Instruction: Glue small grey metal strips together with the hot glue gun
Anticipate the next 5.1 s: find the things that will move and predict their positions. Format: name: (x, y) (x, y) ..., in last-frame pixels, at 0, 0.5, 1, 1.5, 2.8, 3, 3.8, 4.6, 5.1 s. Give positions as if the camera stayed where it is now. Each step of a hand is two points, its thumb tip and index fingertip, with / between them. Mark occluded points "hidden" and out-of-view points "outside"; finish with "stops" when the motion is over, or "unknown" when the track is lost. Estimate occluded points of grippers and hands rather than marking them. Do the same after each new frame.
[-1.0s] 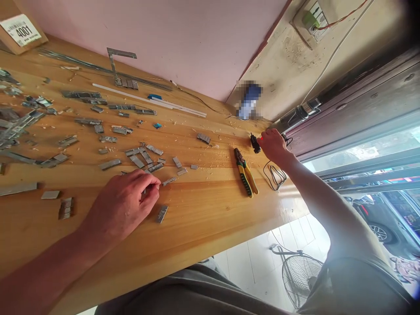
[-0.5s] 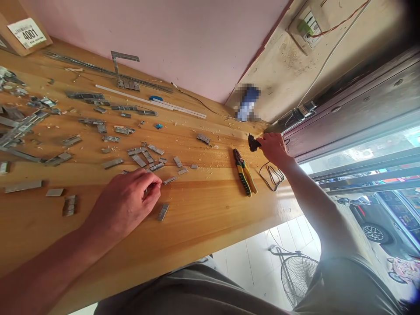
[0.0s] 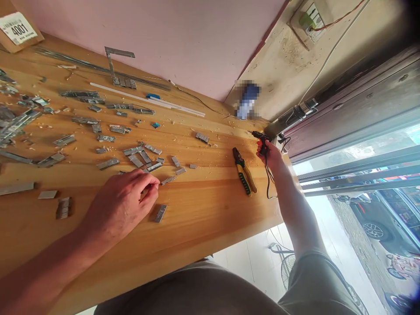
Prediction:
black hot glue gun: (259, 141) (264, 140) (264, 137) (265, 134) (203, 176) (221, 160) (239, 152) (212, 171) (204, 182)
left hand: (153, 184)/(155, 188) (154, 183)/(155, 188) (154, 184)/(155, 189) (153, 184)/(155, 189) (176, 182)/(175, 191) (175, 161)/(172, 168) (159, 101)/(160, 100) (155, 182)/(155, 186) (160, 186)/(161, 187)

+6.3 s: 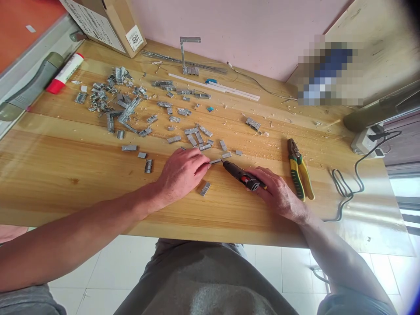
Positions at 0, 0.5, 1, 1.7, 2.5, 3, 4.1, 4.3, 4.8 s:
black hot glue gun: (242, 176) (242, 176) (240, 183) (246, 179) (241, 185) (237, 197) (238, 185) (237, 187) (240, 182)
small grey metal strip: (215, 161) (215, 161) (213, 167) (213, 174) (213, 166) (214, 165) stops
left hand: (208, 162)/(207, 166) (208, 163)/(208, 165) (206, 164)/(209, 163) (206, 174)/(207, 172) (206, 168)/(206, 168) stops
right hand: (248, 185)/(242, 174) (249, 184)/(241, 175) (248, 189)/(241, 180) (253, 187)/(246, 176) (253, 193)/(242, 177) (251, 197)/(236, 187) (251, 191)/(240, 177) (249, 192)/(238, 178) (252, 190)/(243, 174)

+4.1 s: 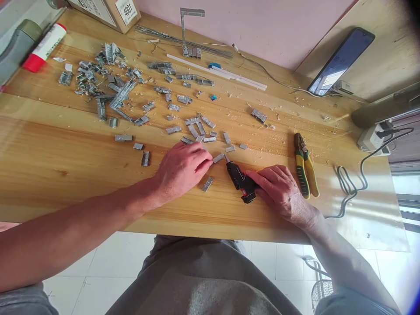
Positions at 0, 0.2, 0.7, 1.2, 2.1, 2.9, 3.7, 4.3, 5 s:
black hot glue gun: (241, 181) (240, 183) (245, 178) (251, 176) (253, 174) (252, 174) (244, 180) (243, 180) (244, 176)
small grey metal strip: (219, 157) (218, 158) (218, 157) (220, 160) (228, 151) (219, 133) (225, 142) (222, 140) (222, 139)
left hand: (209, 158)/(209, 162) (209, 159)/(210, 160) (209, 159)/(210, 162) (214, 164)/(212, 167) (221, 157)/(216, 158) (224, 140)/(213, 138) (234, 152)/(220, 147) (227, 149)/(217, 145) (223, 146)/(218, 144)
right hand: (255, 187)/(244, 173) (253, 188)/(243, 174) (256, 186)/(247, 169) (261, 185)/(254, 169) (264, 183)/(257, 167) (264, 183)/(266, 162) (257, 185)/(254, 167) (257, 185)/(252, 169) (253, 186)/(250, 168)

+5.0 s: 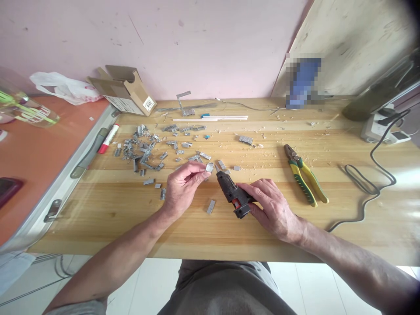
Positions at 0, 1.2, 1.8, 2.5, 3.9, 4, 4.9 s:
black hot glue gun: (234, 193) (234, 194) (235, 193) (237, 193) (326, 138) stops
left hand: (210, 173)/(208, 172) (213, 173)/(211, 176) (213, 174)/(212, 176) (213, 173)/(213, 175) (211, 180)/(211, 181) stops
right hand: (245, 201)/(236, 185) (244, 209)/(236, 190) (243, 209)/(234, 193) (241, 210)/(233, 193) (332, 145)/(327, 135) (333, 142)/(329, 134) (329, 145)/(328, 137)

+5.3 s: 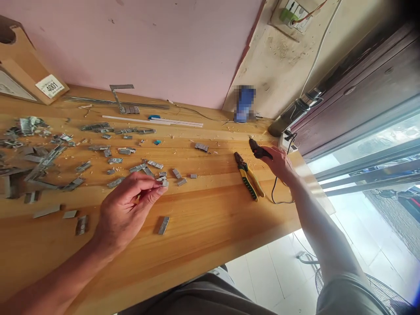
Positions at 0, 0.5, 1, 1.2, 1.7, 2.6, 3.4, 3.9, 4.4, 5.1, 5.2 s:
black hot glue gun: (257, 150) (189, 196) (187, 201) (186, 204) (194, 196) (193, 197) (197, 190) (198, 193) (196, 191) (210, 178) (209, 175)
small grey metal strip: (164, 183) (158, 177) (157, 177) (159, 178) (159, 177) (159, 177) (157, 176) (162, 180) (161, 178) (170, 185) (173, 190)
left hand: (162, 188)/(160, 191) (155, 180)/(150, 179) (162, 183)/(156, 183) (163, 183)/(159, 183) (162, 183)/(157, 184) (163, 182)/(158, 183) (158, 183)/(155, 182) (166, 183)/(160, 184) (166, 183)/(157, 185) (170, 186)/(167, 188) (173, 190)/(173, 190)
right hand: (260, 156)/(258, 148) (197, 208)/(189, 191) (195, 214)/(186, 196) (195, 217)/(186, 198) (198, 210)/(192, 195) (196, 213)/(190, 198) (201, 206)/(194, 196) (204, 209)/(204, 210) (201, 206)/(201, 207) (212, 193)/(208, 195) (212, 192)/(209, 193)

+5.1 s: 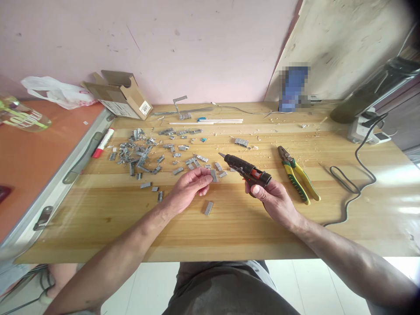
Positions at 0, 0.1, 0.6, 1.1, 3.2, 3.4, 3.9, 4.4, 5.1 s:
black hot glue gun: (247, 171) (247, 169) (242, 169) (237, 193) (334, 125) (310, 140) (282, 147) stops
small grey metal strip: (213, 176) (216, 180) (215, 187) (216, 190) (215, 189) (217, 188) (220, 189) (224, 192) (224, 191)
left hand: (213, 177)/(211, 179) (216, 181)/(216, 181) (213, 188)/(214, 187) (209, 190)/(214, 186) (211, 188)/(213, 190) (212, 187)/(214, 188) (216, 189)/(216, 190) (219, 193)/(221, 191) (221, 196)/(222, 191)
right hand: (250, 187)/(247, 189) (251, 185)/(248, 187) (249, 184)/(246, 186) (254, 204)/(244, 192) (334, 137)/(331, 133) (316, 150)/(312, 144) (267, 176)/(263, 162) (229, 195)/(225, 190) (230, 194)/(227, 191)

